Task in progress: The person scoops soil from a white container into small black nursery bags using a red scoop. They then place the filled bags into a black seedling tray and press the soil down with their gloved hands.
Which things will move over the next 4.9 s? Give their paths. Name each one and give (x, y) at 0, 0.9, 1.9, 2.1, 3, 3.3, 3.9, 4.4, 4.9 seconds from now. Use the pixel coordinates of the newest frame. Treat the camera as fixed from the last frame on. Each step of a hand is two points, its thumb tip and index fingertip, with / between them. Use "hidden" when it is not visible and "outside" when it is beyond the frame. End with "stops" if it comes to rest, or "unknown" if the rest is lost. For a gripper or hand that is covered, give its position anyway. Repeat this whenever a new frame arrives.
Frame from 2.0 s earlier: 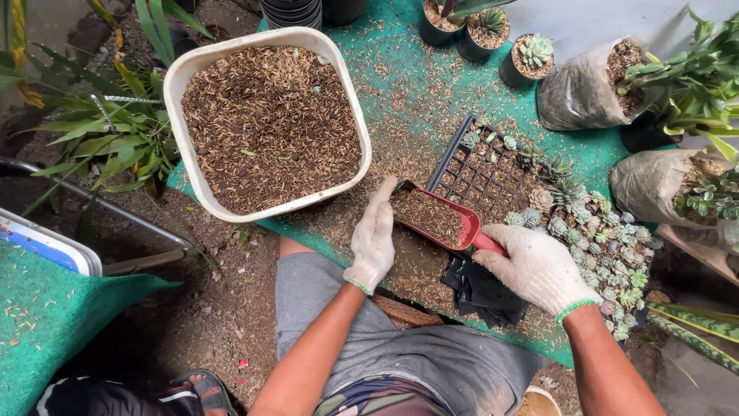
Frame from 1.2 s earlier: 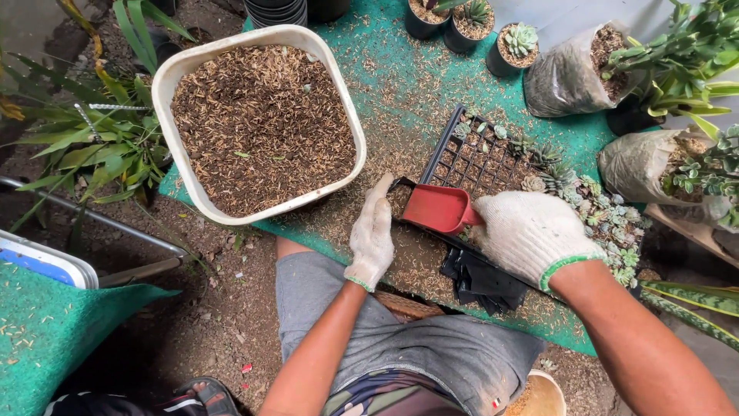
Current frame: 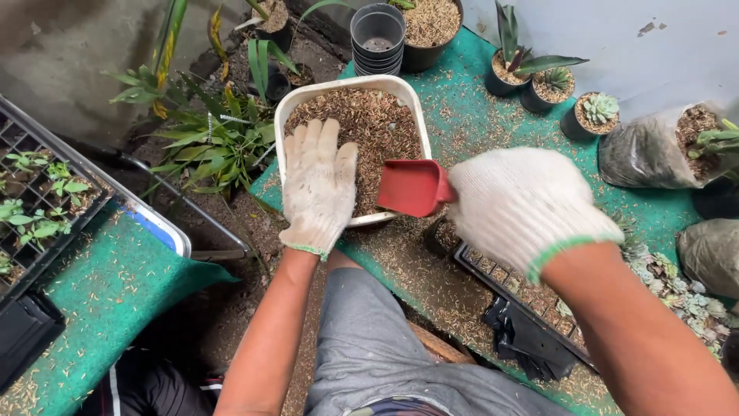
red plastic scoop: (420, 188) (403, 180) (492, 261) (492, 263) (501, 257) (509, 235) (372, 159) stops
small black nursery bag: (441, 236) (441, 236) (441, 236) (458, 221) (469, 236) (460, 232) (463, 228) (466, 226) (464, 233)
left hand: (352, 143)/(332, 119) (327, 150)/(326, 118) (427, 229)/(435, 199) (435, 213)/(449, 192) (449, 213)/(464, 198) (445, 210)/(459, 196) (437, 225)/(435, 214) (458, 229)/(447, 207) (447, 232)/(441, 210)
right hand: (453, 186)/(464, 197) (427, 211)/(426, 189) (513, 293)/(518, 270) (515, 297)/(518, 271) (531, 272)/(540, 282) (538, 260)/(550, 274) (416, 174)/(415, 161) (466, 234)/(469, 240) (463, 238)/(462, 239)

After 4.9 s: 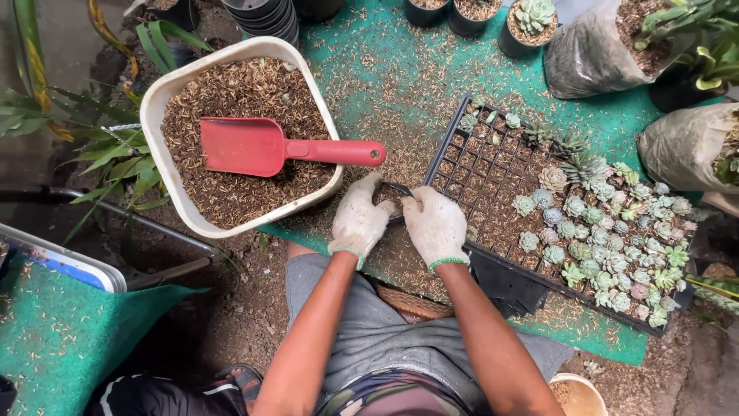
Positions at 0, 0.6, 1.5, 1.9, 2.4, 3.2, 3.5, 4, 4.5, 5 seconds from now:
small black nursery bag: (391, 201) (415, 246) (418, 255) (440, 256) (438, 258) (429, 249) (423, 249) (428, 254) (421, 248) (421, 252)
left hand: (389, 198)/(380, 173) (399, 235)/(401, 226) (402, 238)/(405, 230) (429, 241)/(432, 236) (427, 238)/(432, 240) (417, 246)/(414, 238) (409, 236)/(410, 234) (421, 227)/(424, 231) (408, 240)/(406, 231) (412, 238)/(411, 238)
right hand: (407, 199)/(410, 199) (433, 241)/(427, 244) (436, 264)/(436, 273) (451, 261)/(457, 257) (438, 244)/(443, 241) (432, 243)/(438, 230) (424, 239)/(430, 228) (429, 243)/(433, 238) (434, 252)/(438, 250) (420, 234)/(426, 227)

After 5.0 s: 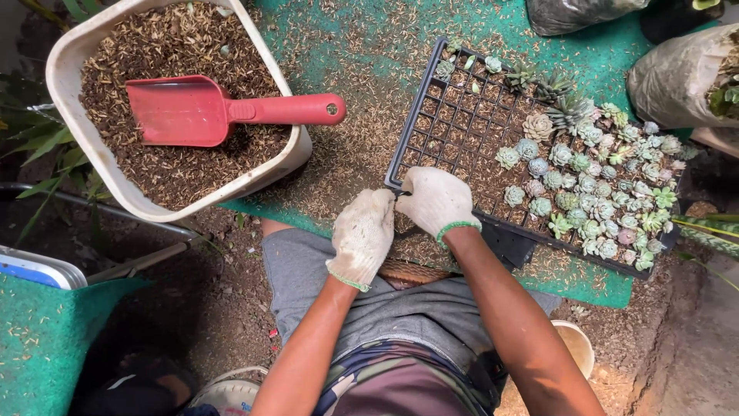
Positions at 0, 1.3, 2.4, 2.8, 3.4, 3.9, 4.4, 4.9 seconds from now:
left hand: (391, 203)/(390, 204) (383, 201)/(382, 200) (387, 212)/(380, 197) (377, 203)/(377, 197) (385, 202)/(385, 200) (390, 196)/(387, 181) (386, 207)/(385, 205) (390, 201)/(388, 204)
right hand: (399, 198)/(405, 191) (386, 197)/(394, 184) (408, 216)/(415, 204) (388, 206)/(393, 188) (394, 204)/(400, 193) (414, 211)/(421, 208) (396, 209)/(403, 191) (397, 211)/(405, 193)

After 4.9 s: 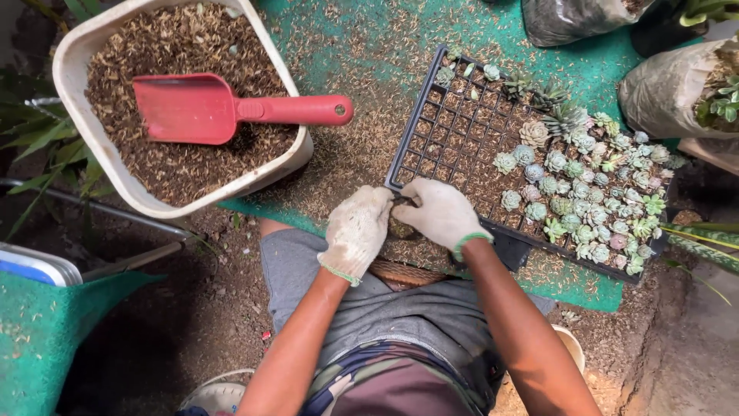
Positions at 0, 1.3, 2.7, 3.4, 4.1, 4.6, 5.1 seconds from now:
left hand: (391, 201)/(388, 205) (384, 215)/(380, 204) (390, 220)/(382, 198) (389, 200)/(386, 201) (389, 196)/(389, 195) (392, 215)/(385, 196) (416, 180)/(409, 147)
right hand: (397, 211)/(405, 193) (406, 208)/(410, 198) (404, 220)/(412, 201) (402, 203)/(406, 192) (403, 201)/(402, 195) (405, 213)/(413, 203) (418, 173)/(408, 171)

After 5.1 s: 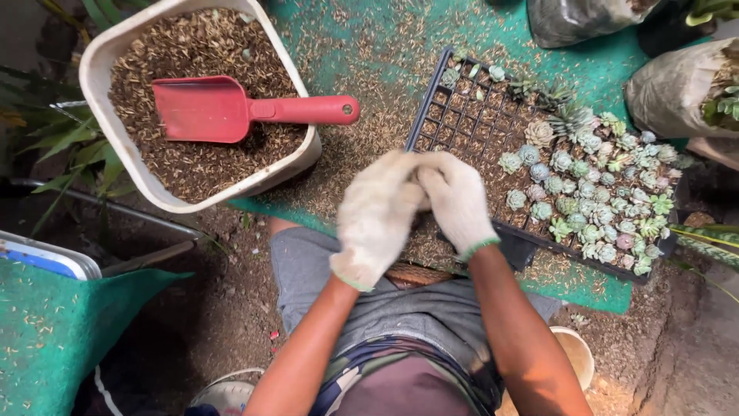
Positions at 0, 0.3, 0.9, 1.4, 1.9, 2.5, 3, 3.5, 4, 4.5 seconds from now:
red plastic scoop: (229, 110) (229, 110) (253, 101) (270, 115) (280, 123) (386, 163) (461, 250) (461, 240) (472, 236) (257, 84)
left hand: (422, 182)/(415, 149) (397, 148)/(380, 119) (201, 194)/(191, 154) (193, 69)/(157, 41) (159, 93)/(143, 54) (263, 189)/(226, 130) (372, 213)/(390, 184) (383, 220)/(401, 186) (376, 210)/(391, 180) (387, 213)/(384, 187)
right hand: (424, 175)/(414, 173) (417, 138)/(413, 115) (303, 115)/(317, 104) (312, 137)/(314, 122) (310, 164)/(311, 127) (416, 216)/(422, 167) (499, 293)/(492, 262) (492, 275)/(491, 247) (502, 274)/(513, 249) (296, 122)/(313, 115)

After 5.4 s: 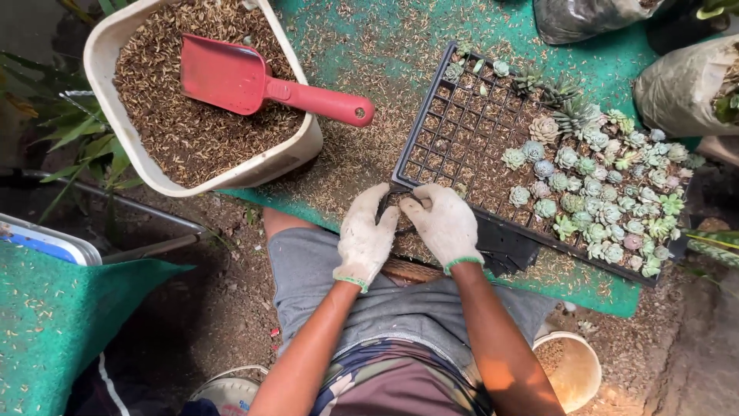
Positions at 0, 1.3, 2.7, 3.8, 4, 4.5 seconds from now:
left hand: (392, 205)/(386, 184) (388, 207)/(387, 189) (389, 205)/(387, 182) (423, 108)/(422, 79) (423, 106)/(411, 86) (498, 216)/(502, 183)
right hand: (408, 202)/(414, 191) (407, 200)/(408, 183) (411, 208)/(415, 189) (454, 110)/(417, 95) (472, 95)/(415, 76) (517, 171)/(507, 141)

